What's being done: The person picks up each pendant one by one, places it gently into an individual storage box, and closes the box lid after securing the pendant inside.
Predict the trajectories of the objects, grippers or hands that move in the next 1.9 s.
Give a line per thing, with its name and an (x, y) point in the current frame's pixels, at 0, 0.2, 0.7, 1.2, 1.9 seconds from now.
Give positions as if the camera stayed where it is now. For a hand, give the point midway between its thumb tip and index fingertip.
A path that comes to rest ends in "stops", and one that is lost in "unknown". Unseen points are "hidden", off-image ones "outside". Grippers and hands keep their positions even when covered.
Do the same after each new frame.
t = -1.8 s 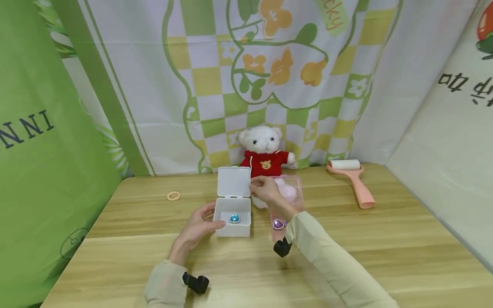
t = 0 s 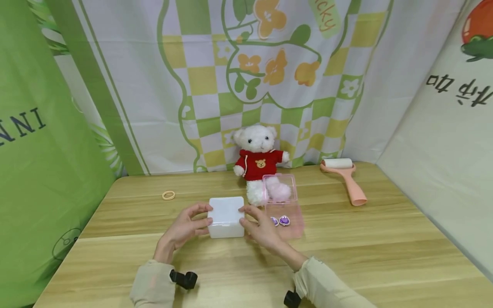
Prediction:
left hand: (217, 214) (217, 215) (226, 200) (276, 211) (277, 216)
right hand: (243, 214) (243, 216) (263, 198) (299, 187) (301, 186)

